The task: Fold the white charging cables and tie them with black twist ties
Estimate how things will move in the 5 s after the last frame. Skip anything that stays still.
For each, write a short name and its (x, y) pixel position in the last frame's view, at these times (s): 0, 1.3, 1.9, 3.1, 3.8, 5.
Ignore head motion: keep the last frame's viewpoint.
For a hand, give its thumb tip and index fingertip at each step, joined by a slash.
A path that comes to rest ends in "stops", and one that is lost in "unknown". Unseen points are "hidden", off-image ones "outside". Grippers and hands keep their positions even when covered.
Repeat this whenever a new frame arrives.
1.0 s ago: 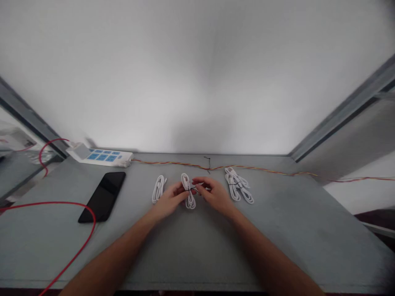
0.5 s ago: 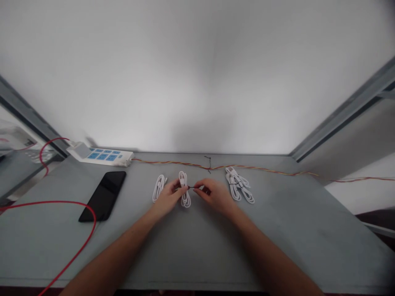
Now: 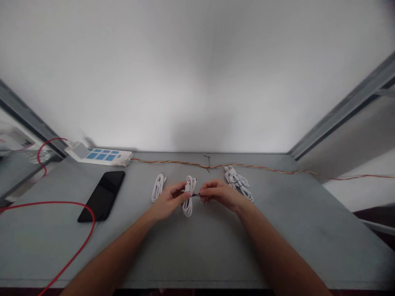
white charging cable: (189, 196) (177, 192) (166, 187) (170, 183) (152, 189) (152, 189)
white charging cable: (230, 176) (230, 176) hidden (230, 182) (227, 171) (186, 186)
white charging cable: (158, 187) (158, 187) (158, 187) (159, 174) (144, 188) (144, 188)
black twist tie: (196, 195) (191, 189) (192, 181) (209, 162) stops
black twist tie: (232, 183) (232, 183) hidden hidden (225, 173) (190, 185)
left hand: (192, 192)/(196, 187) (176, 175)/(189, 180) (174, 175)/(174, 172) (170, 187)/(168, 172) (183, 188)/(185, 180) (187, 186)/(188, 179)
right hand: (199, 192)/(201, 196) (197, 189)/(197, 194) (204, 177)/(206, 184) (227, 178)/(227, 174) (225, 175)/(225, 156) (195, 188)/(192, 190)

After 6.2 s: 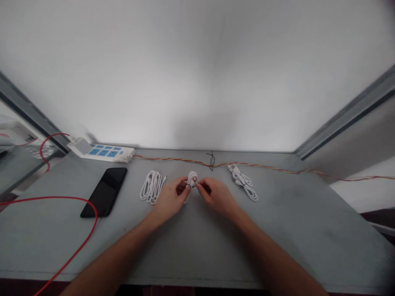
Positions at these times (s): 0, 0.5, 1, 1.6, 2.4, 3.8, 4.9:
white charging cable: (190, 184) (187, 185) (172, 184) (168, 180) (170, 187) (157, 185) (157, 185)
white charging cable: (249, 190) (249, 190) (249, 190) (249, 190) (249, 190) (238, 187) (194, 191)
black twist tie: (191, 186) (194, 182) (193, 183) (192, 182) (207, 157) (211, 161) hidden
black twist tie: (246, 186) (246, 186) (246, 186) (246, 186) (246, 186) (237, 185) (196, 189)
left hand: (191, 187)/(193, 179) (187, 187)/(191, 179) (187, 179)/(180, 178) (183, 176)/(179, 171) (178, 175)/(171, 165) (185, 187)/(191, 184) (193, 187)/(197, 185)
right hand: (198, 185)/(198, 190) (201, 183)/(200, 188) (204, 184)/(205, 189) (203, 185)/(204, 189) (212, 168)/(210, 170) (237, 173)/(237, 173) (200, 187)/(197, 187)

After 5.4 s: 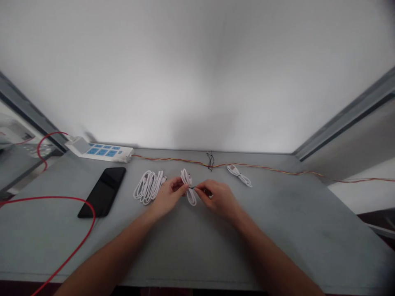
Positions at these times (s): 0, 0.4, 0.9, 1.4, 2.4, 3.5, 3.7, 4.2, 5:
white charging cable: (188, 187) (192, 194) (180, 189) (171, 184) (171, 181) (173, 177) (176, 180) (171, 177) (164, 184)
white charging cable: (240, 175) (240, 175) (240, 175) (240, 175) (240, 175) (240, 175) (238, 173) (235, 170) (189, 187)
black twist tie: (192, 187) (197, 195) (192, 190) (195, 181) (187, 185) (209, 160) (210, 162) hidden hidden
black twist tie: (239, 175) (239, 175) (239, 175) (239, 175) (239, 175) hidden hidden hidden (190, 188)
left hand: (193, 185)/(193, 183) (194, 192)/(198, 187) (184, 185)/(188, 179) (183, 179)/(180, 172) (185, 179)/(180, 171) (180, 181)/(173, 164) (177, 184)/(180, 167) (169, 181)/(173, 173) (194, 185)/(196, 184)
right hand: (197, 190)/(196, 193) (200, 187)/(203, 192) (197, 190)/(202, 193) (206, 182)/(209, 185) (198, 193)/(192, 194) (213, 170)/(210, 171) (223, 167)/(221, 163) (238, 176)/(234, 172) (195, 190)/(191, 189)

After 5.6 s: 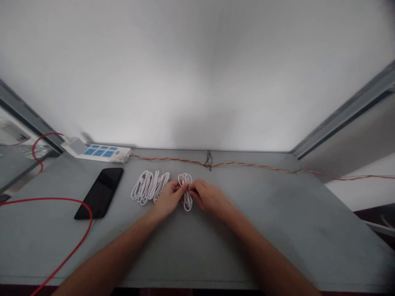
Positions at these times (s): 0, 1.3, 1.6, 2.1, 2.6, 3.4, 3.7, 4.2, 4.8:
white charging cable: (186, 191) (178, 193) (174, 188) (171, 188) (185, 190) (190, 186) (194, 184) (194, 177) (200, 176)
black twist tie: (188, 190) (189, 189) (190, 188) (191, 188) (209, 165) (208, 166) hidden hidden hidden
left hand: (192, 182)/(189, 189) (185, 181)/(190, 183) (188, 184)/(181, 183) (187, 182)/(178, 181) (193, 190)/(189, 179) (191, 185)/(194, 185) (187, 182)/(187, 185) (180, 178)/(176, 184) (173, 175)/(171, 177)
right hand: (191, 192)/(191, 193) (193, 190)/(191, 193) (194, 189)/(194, 191) (196, 188)/(197, 192) (215, 166)/(213, 169) (194, 183)/(195, 185) (200, 176)/(198, 175) (225, 160)/(221, 158) (244, 156)/(241, 157)

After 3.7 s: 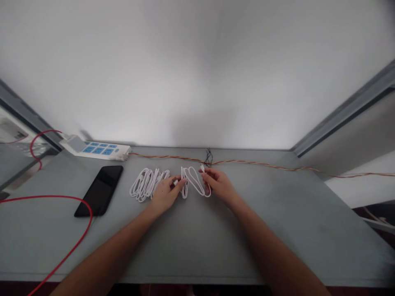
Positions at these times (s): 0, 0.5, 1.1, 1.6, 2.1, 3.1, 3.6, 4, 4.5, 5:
white charging cable: (194, 182) (194, 174) (200, 173) (187, 178) (190, 186) (193, 177) (192, 181) (192, 175) (194, 180) (192, 179)
left hand: (187, 179)/(187, 183) (180, 176)/(176, 182) (173, 173)/(171, 175) (178, 175)/(178, 172) (187, 189)/(187, 181) (167, 169)/(169, 170) (158, 168)/(158, 166) (171, 170)/(170, 167) (186, 184)/(184, 178) (183, 176)/(182, 174)
right hand: (200, 173)/(198, 172) (225, 158)/(221, 156) (244, 154)/(241, 155) (201, 183)/(203, 183) (188, 190)/(197, 195) (226, 157)/(216, 165) (233, 156)/(230, 159) (211, 169)/(209, 171) (188, 187)/(197, 196) (194, 182)/(195, 189)

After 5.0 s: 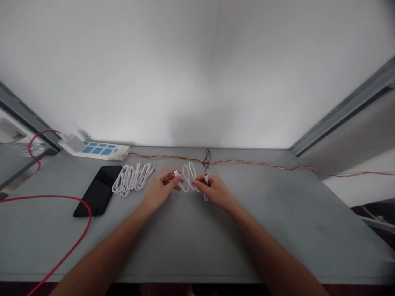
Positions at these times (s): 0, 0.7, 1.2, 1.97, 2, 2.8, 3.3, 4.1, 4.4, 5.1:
white charging cable: (191, 178) (189, 183) (188, 182) (189, 175) (185, 172) (187, 176) (189, 176) (191, 183) stops
left hand: (182, 176)/(181, 173) (183, 176)/(188, 180) (184, 179)/(178, 167) (162, 163)/(166, 167) (158, 162)/(163, 165) (159, 160)/(161, 159) (168, 183)/(172, 180) (171, 191)/(174, 189) stops
right hand: (193, 182)/(194, 189) (189, 185)/(186, 191) (187, 183)/(187, 190) (204, 175)/(205, 178) (205, 174)/(206, 176) (221, 166)/(217, 175) (210, 180)/(203, 177) (205, 191)/(200, 192) stops

